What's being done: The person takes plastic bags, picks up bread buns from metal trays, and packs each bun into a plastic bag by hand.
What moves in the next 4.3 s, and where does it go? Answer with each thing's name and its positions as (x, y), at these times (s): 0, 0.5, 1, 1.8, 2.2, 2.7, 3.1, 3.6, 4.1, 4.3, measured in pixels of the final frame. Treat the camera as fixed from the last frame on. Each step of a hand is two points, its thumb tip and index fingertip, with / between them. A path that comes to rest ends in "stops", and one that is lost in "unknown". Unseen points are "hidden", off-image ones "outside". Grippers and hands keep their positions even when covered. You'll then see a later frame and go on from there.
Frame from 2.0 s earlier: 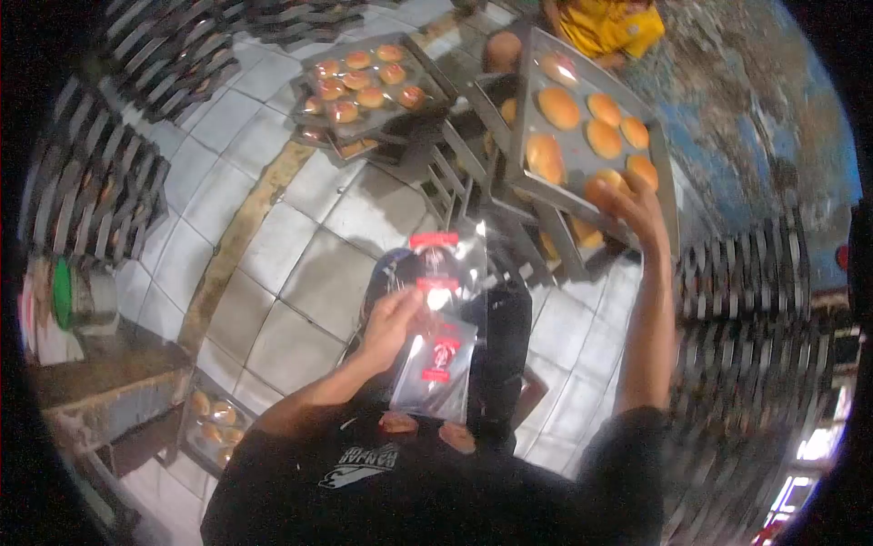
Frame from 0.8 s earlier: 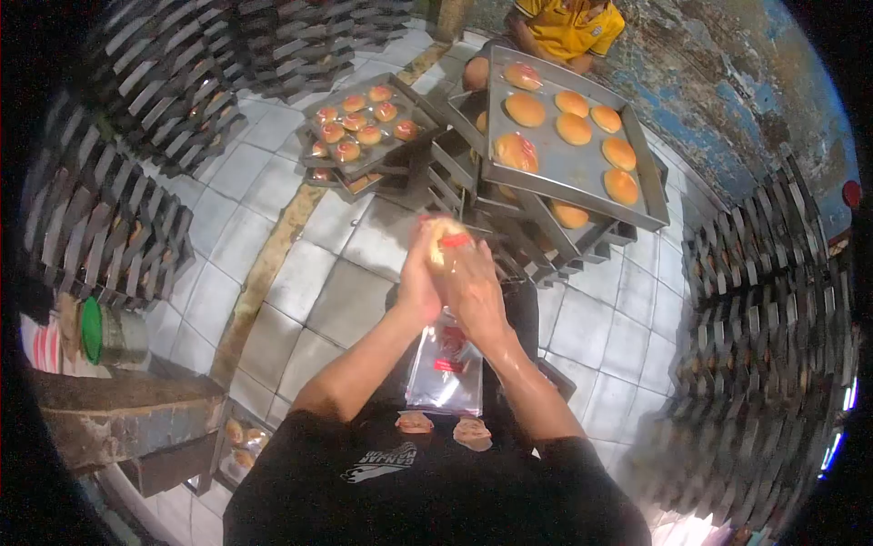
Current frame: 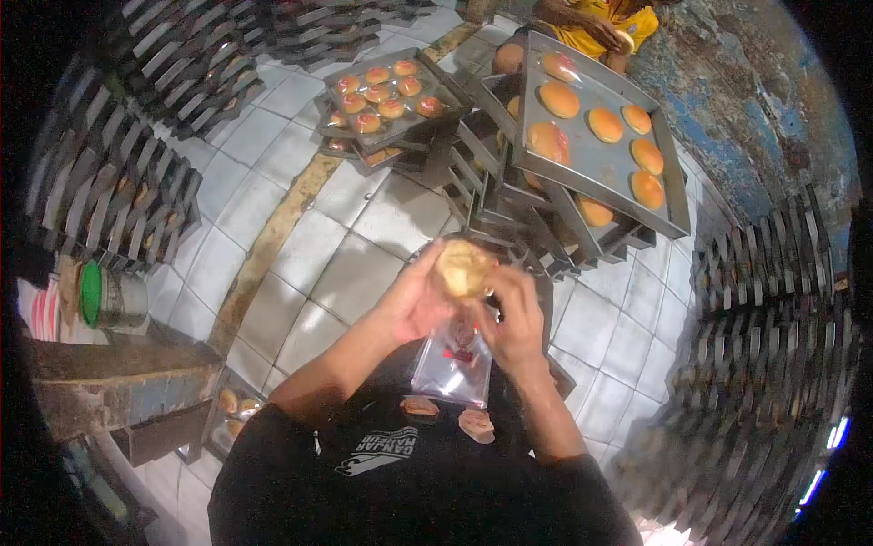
bread bun: (462, 269) (464, 285) (465, 271) (603, 159) stops
bread bun: (647, 188) (647, 188) (647, 188) (647, 188) (647, 189) (651, 191) (498, 264) (454, 223) (418, 210) (444, 271)
clear plastic bag with red label: (462, 270) (464, 272) (464, 273) (603, 156) stops
clear plastic bag with red label: hidden hidden hidden (463, 343) (429, 237) (451, 204) (491, 225) (453, 225) (420, 214) (447, 272)
left hand: (425, 229)/(462, 235) (449, 227)/(458, 235) (423, 265)/(429, 272) (475, 350)/(487, 330) (430, 247)/(435, 257) (443, 206)/(454, 213) (482, 221)/(502, 226) (452, 222)/(465, 212) (395, 197)/(432, 196) (422, 230)/(448, 229)
right hand: (479, 292)/(492, 268) (487, 248)/(488, 256) (485, 302)/(475, 305) (526, 345)/(529, 328) (657, 167)/(659, 172) (636, 197)/(647, 184) (508, 284)/(513, 265) (471, 270)/(468, 233) (455, 374)/(467, 360) (467, 292)/(479, 269)

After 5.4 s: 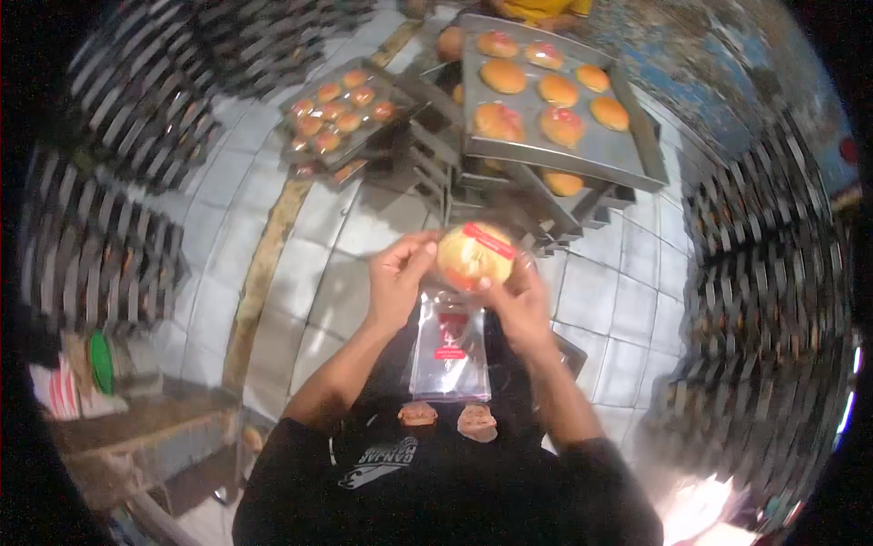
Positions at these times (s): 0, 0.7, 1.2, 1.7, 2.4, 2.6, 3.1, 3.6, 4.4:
bread bun: (475, 257) (626, 151) stops
bread bun: (502, 76) (502, 76) (502, 76) (502, 76) (501, 81) (526, 76) (446, 243) (408, 221) (383, 222)
clear plastic bag with red label: (476, 257) (627, 149) stops
clear plastic bag with red label: hidden hidden hidden (466, 352) (405, 244) (391, 203) (442, 215) (419, 220) (391, 221)

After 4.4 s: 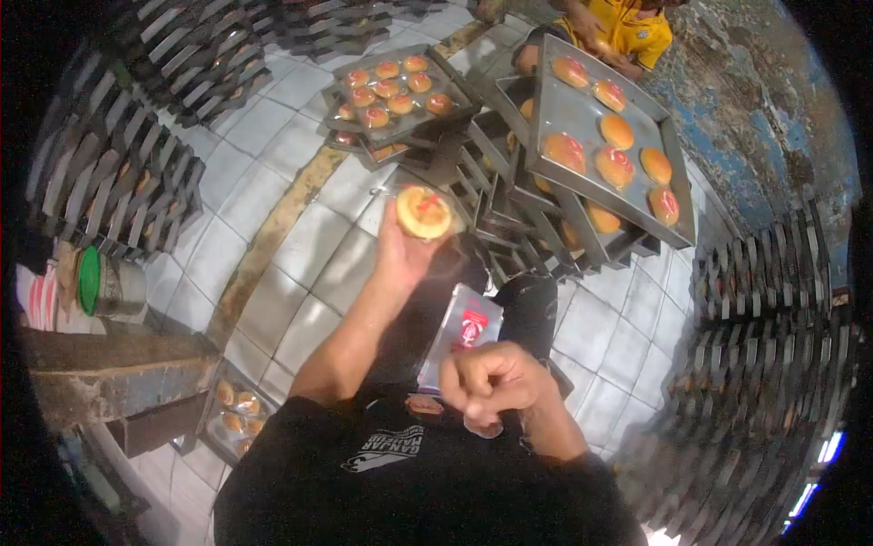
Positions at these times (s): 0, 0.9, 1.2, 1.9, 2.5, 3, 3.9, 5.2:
bread bun: (424, 212) (460, 280) (466, 249) (582, 123) (573, 103) stops
clear plastic bag with red label: (427, 213) (459, 270) (464, 248) (581, 123) (573, 101) stops
clear plastic bag with red label: hidden hidden hidden hidden (506, 330) (501, 319) (614, 285) (443, 210)
left hand: (395, 198)/(432, 192) (447, 232)/(462, 243) (426, 235)/(428, 244) (498, 279)/(499, 242) (480, 336)/(483, 328) (449, 347)/(440, 339) (529, 245)/(528, 219) (422, 221)/(426, 228)
right hand: (463, 381)/(481, 369) (495, 255)/(496, 255) (514, 244)/(510, 269) (577, 221)/(599, 194) (550, 305)/(550, 296) (530, 307)/(527, 305) (637, 185)/(636, 177) (623, 114)/(630, 119)

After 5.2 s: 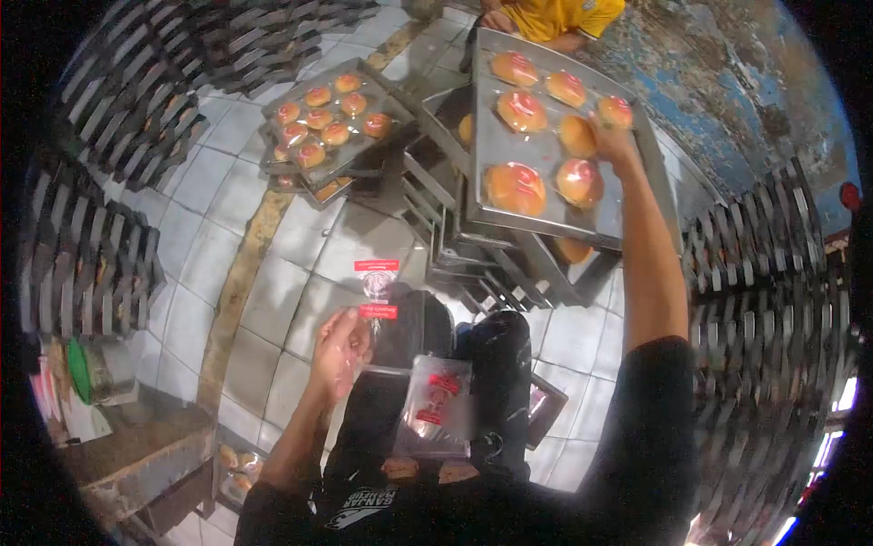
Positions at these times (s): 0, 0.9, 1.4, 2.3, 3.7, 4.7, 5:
bread bun: (578, 135) (466, 349) (390, 329) (360, 285) (374, 317) (401, 358) (567, 225)
clear plastic bag with red label: (377, 291) (446, 300) (395, 325) (364, 285) (376, 318) (400, 358) (567, 224)
left hand: (355, 310)/(362, 315) (427, 307)/(449, 304) (388, 333)/(394, 299) (318, 288)/(359, 268) (339, 319)/(380, 306) (364, 360)/(370, 364) (426, 344)/(434, 316)
right hand: (584, 112)/(593, 115) (473, 377)/(480, 374) (421, 373)/(408, 337) (395, 463)/(410, 458) (421, 425)/(429, 404) (437, 377)/(434, 391) (578, 314)/(582, 305)

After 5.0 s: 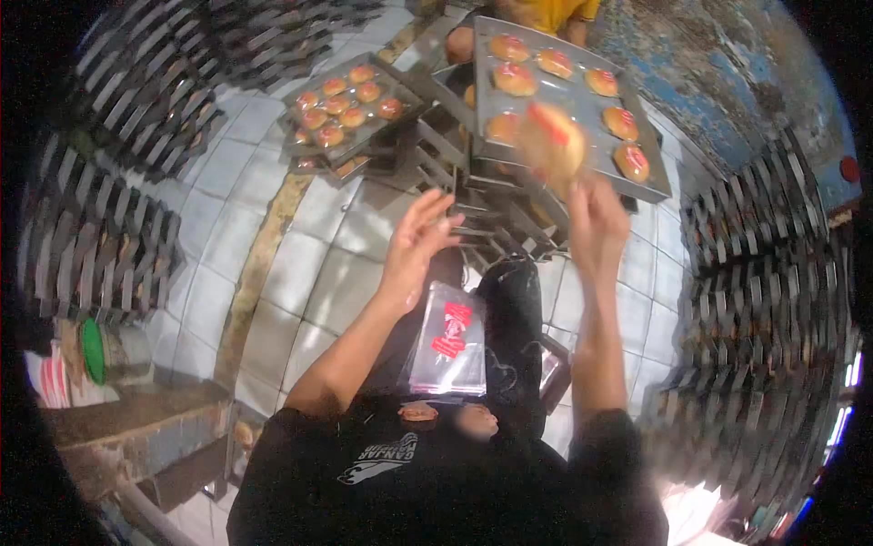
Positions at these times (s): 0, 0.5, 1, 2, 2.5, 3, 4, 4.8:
bread bun: (551, 141) (574, 90) hidden hidden hidden hidden hidden hidden
bread bun: (567, 187) (567, 187) (564, 180) (421, 255) (426, 217) (434, 269) (441, 274) (568, 183)
clear plastic bag with red label: (551, 141) (574, 87) hidden hidden hidden hidden hidden hidden
clear plastic bag with red label: hidden (457, 335) (424, 245) (417, 218) (429, 217) (437, 267) (441, 274) (569, 182)
left hand: (443, 234)/(449, 216) (449, 356)/(458, 332) (400, 262)/(410, 272) (408, 226)/(436, 225) (400, 212)/(432, 202) (386, 243)/(431, 241) (402, 278)/(409, 280) (449, 319)/(449, 307)
right hand: (566, 198)/(570, 195) (493, 349)/(496, 331) (572, 164)/(583, 163) (436, 301)/(428, 268) (441, 269)/(432, 248) (448, 296)/(454, 271) (461, 301)/(457, 303) (501, 303)/(502, 294)

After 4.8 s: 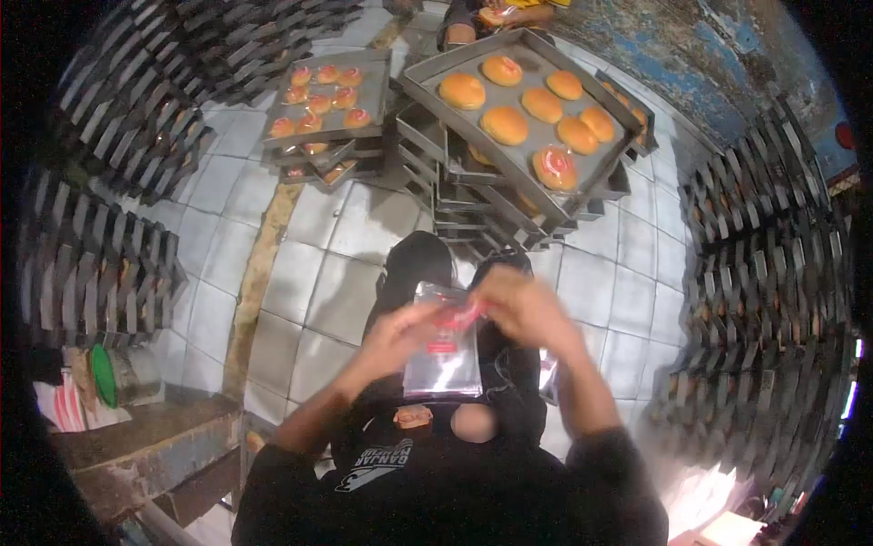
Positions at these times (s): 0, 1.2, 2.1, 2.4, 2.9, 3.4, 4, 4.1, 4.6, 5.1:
bread bun: (505, 126) (433, 245) (405, 222) (412, 268) (425, 284) (437, 245) (493, 120) stops
bread bun: (461, 90) (461, 90) (461, 90) (461, 90) (461, 90) (461, 90) (461, 90) (461, 90) (456, 91) (412, 148)
clear plastic bag with red label: (452, 315) (419, 202) (410, 222) (417, 268) (423, 268) (438, 245) (491, 117) stops
clear plastic bag with red label: hidden hidden hidden hidden hidden hidden (438, 324) (444, 319) (335, 251) (339, 204)
left hand: (431, 320)/(431, 308) (393, 211)/(424, 212) (353, 214)/(395, 204) (354, 249)/(392, 236) (379, 226)/(392, 238) (388, 254)/(395, 254) (425, 343)/(441, 332) (432, 335)/(440, 323) (325, 268)/(344, 268) (335, 205)/(349, 203)
right hand: (483, 301)/(483, 291) (451, 273)/(439, 254) (395, 328)/(396, 320) (419, 288)/(425, 271) (434, 230)/(439, 241) (464, 266)/(457, 271) (462, 332)/(458, 308) (473, 304)/(470, 289) (454, 77)/(478, 87) (416, 153)/(422, 129)

